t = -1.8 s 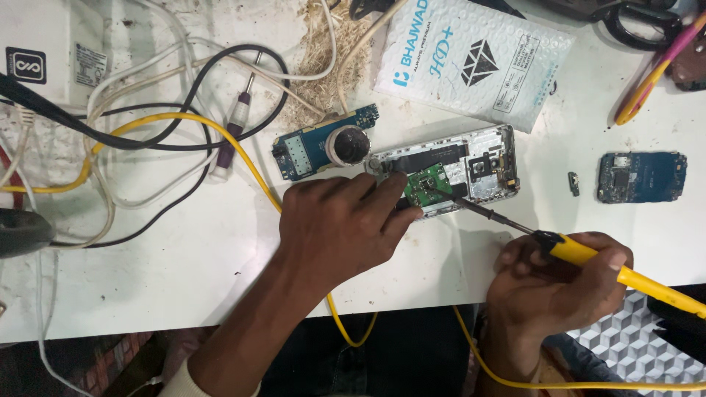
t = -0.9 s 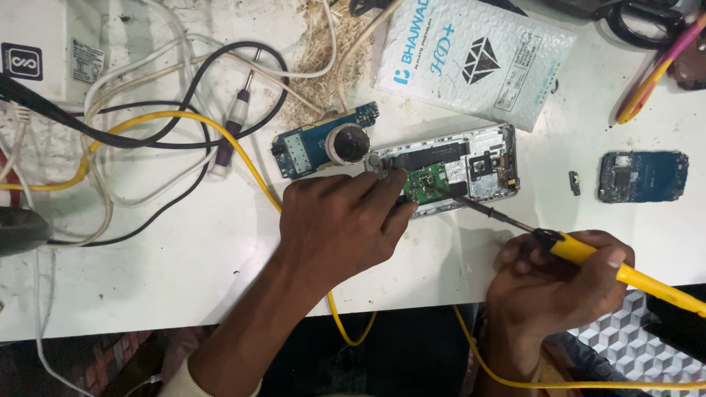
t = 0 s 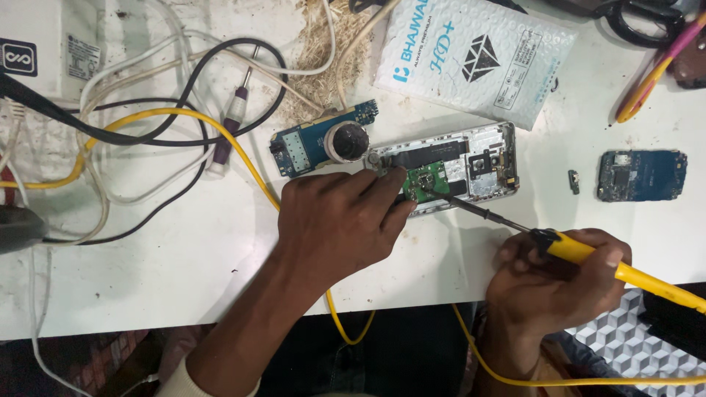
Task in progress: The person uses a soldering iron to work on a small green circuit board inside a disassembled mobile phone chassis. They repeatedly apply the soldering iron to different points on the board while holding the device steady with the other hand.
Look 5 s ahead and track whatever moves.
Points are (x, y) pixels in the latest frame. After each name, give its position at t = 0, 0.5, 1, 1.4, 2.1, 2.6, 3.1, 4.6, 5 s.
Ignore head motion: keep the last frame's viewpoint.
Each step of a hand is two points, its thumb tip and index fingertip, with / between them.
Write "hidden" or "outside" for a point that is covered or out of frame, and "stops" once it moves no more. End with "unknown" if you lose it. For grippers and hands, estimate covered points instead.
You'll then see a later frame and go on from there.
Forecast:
right hand: (621, 262)/(572, 242) (635, 259)/(579, 243) (631, 257)/(579, 242) (620, 257)/(573, 240) (627, 257)/(577, 241) (618, 243)/(570, 236) (627, 257)/(572, 242) (611, 252)/(570, 245) (619, 257)/(566, 247)

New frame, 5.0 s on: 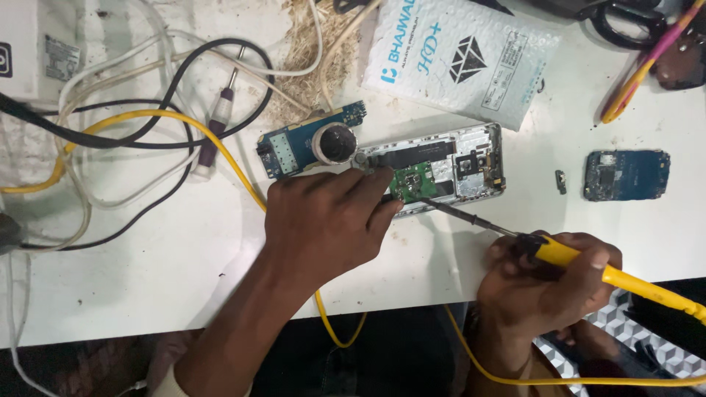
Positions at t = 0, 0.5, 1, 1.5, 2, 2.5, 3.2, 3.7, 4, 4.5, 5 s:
yellow soldering iron: (556, 253) (556, 248) (555, 249) (552, 249) (546, 242) (550, 247) stops
left hand: (396, 205)/(388, 177) (396, 206)/(390, 177) (372, 197)/(386, 177) (385, 200)/(394, 176) (384, 194)/(390, 186) (387, 197)/(387, 183) (388, 197)/(387, 176) (386, 197)/(387, 177) (387, 199)/(388, 177) (388, 199)/(388, 177) (394, 198)/(391, 175)
right hand: (607, 255)/(556, 246) (607, 251)/(559, 244) (607, 251)/(562, 243) (607, 252)/(562, 240) (594, 240)/(556, 234) (604, 250)/(562, 236) (607, 251)/(558, 238) (598, 246)/(557, 240) (601, 244)/(557, 237) (601, 247)/(556, 239) (602, 250)/(559, 241)

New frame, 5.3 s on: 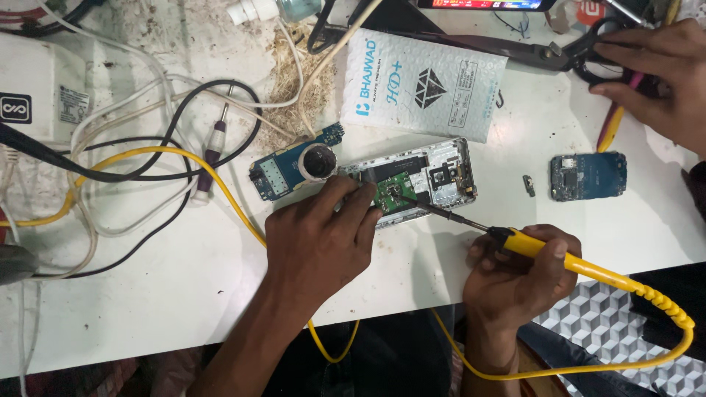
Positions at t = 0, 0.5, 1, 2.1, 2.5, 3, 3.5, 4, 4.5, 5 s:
right hand: (564, 242)/(528, 237) (576, 249)/(533, 235) (566, 241)/(530, 236) (566, 240)/(533, 240) (577, 250)/(541, 244) (566, 241)/(532, 239) (580, 245)/(538, 232) (590, 253)/(539, 233) (589, 258)/(537, 237) (571, 246)/(536, 236)

